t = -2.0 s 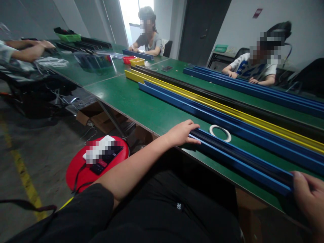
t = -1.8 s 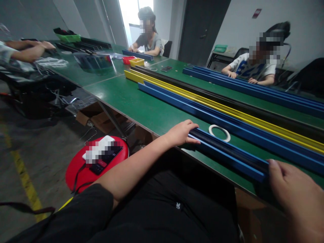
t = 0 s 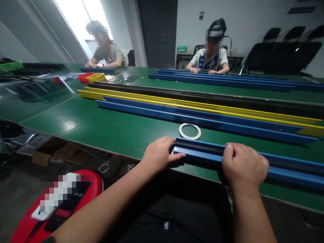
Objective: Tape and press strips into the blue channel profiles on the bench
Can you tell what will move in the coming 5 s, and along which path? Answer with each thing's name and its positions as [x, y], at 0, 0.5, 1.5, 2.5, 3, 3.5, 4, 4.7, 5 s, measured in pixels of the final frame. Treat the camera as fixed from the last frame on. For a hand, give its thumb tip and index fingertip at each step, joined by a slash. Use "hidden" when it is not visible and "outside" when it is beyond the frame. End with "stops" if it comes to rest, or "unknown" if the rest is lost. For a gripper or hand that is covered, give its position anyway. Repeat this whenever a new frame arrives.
blue channel profile with black strip: [273, 169] [276, 171] stops

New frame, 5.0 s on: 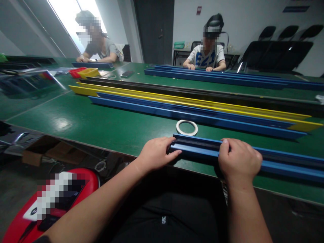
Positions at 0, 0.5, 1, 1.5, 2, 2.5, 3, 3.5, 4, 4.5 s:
blue channel profile with black strip: [271, 164] [271, 164] [271, 164] [270, 163] [270, 164] [271, 163] [287, 169] [302, 174] outside outside
white tape backing strip: hidden hidden hidden hidden hidden [169, 147] [178, 145] [193, 149] [214, 151] [242, 154]
left hand: [180, 151]/[176, 141] [180, 152]/[176, 144] [180, 151]/[176, 143] [179, 152]/[178, 143] [174, 142]/[177, 142] [177, 147]/[179, 146] [180, 146]/[183, 146] [201, 149]/[198, 150] [247, 171]/[243, 169] [236, 160]/[238, 144]
right hand: [226, 142]/[225, 143] [226, 142]/[224, 144] [226, 142]/[224, 143] [226, 142]/[224, 144] [226, 142]/[224, 143] [226, 142]/[224, 143] [227, 142]/[224, 142] [222, 144]/[219, 142] [218, 158]/[210, 149] [240, 147]/[230, 143]

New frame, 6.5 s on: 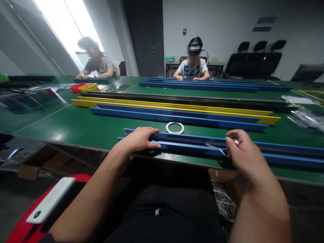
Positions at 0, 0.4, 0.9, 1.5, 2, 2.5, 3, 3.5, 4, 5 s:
blue channel profile with black strip: [218, 148] [211, 147] [216, 147] [214, 148] [201, 148] [186, 147] [187, 146] [199, 147] [194, 147] [176, 141]
white tape backing strip: [225, 148] [225, 149] [236, 144] [232, 144] [231, 144] [208, 147] [206, 143] [215, 144] [211, 145] [207, 140]
left hand: [160, 146]/[162, 131] [190, 154]/[189, 134] [217, 153]/[204, 140] [209, 155]/[198, 140] [182, 152]/[177, 137] [148, 145]/[149, 132] [181, 151]/[178, 136] [206, 153]/[194, 141] [199, 154]/[190, 138] [169, 143]/[171, 124]
right hand: [225, 138]/[226, 136] [220, 150]/[221, 151] [224, 140]/[232, 149] [233, 143]/[230, 140] [230, 145]/[222, 142] [203, 148]/[206, 148] [208, 143]/[208, 145] [211, 143]/[209, 145] [216, 146]/[210, 145] [212, 138]/[208, 134]

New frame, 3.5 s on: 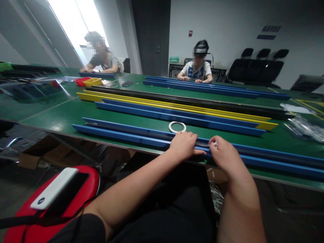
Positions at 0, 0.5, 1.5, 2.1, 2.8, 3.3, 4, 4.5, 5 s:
blue channel profile with black strip: [200, 146] [196, 146] [178, 140] [177, 140] [156, 136] [154, 135] [155, 136] [154, 135] [122, 134]
white tape backing strip: [215, 144] [212, 145] [208, 140] [215, 143] [205, 148] [215, 143] [217, 145] [216, 146] [214, 144]
left hand: [206, 152]/[196, 140] [200, 152]/[192, 137] [172, 140]/[175, 123] [195, 148]/[189, 131] [169, 144]/[167, 130] [166, 143]/[165, 129] [202, 153]/[191, 138] [199, 152]/[189, 137] [163, 147]/[161, 132]
right hand: [212, 143]/[209, 144] [217, 146]/[210, 145] [213, 139]/[209, 134] [214, 144]/[213, 142] [201, 151]/[200, 145] [208, 141]/[213, 145] [211, 143]/[211, 140] [216, 149]/[210, 145] [210, 145]/[210, 146]

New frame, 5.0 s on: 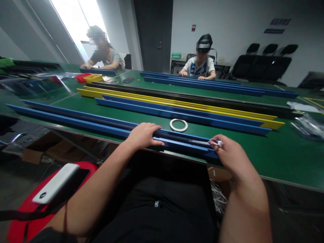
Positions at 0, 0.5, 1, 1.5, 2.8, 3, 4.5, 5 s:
white tape backing strip: [217, 143] [224, 141] [221, 144] [223, 142] [218, 142] [217, 145] [221, 145] [230, 144]
left hand: [164, 145]/[162, 129] [161, 143]/[159, 128] [191, 151]/[185, 136] [191, 151]/[184, 135] [172, 146]/[170, 130] stops
right hand: [212, 144]/[212, 144] [218, 140]/[218, 140] [210, 144]/[219, 150] [216, 142]/[220, 145] [213, 143]/[214, 142] [210, 144]/[216, 148] [212, 145]/[216, 152] unknown

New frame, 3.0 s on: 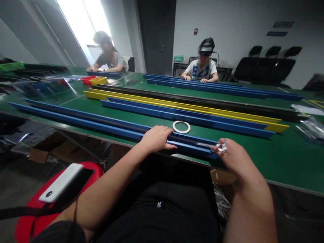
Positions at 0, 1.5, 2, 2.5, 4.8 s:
white tape backing strip: [220, 147] [224, 148] [233, 147] [246, 145] [228, 152]

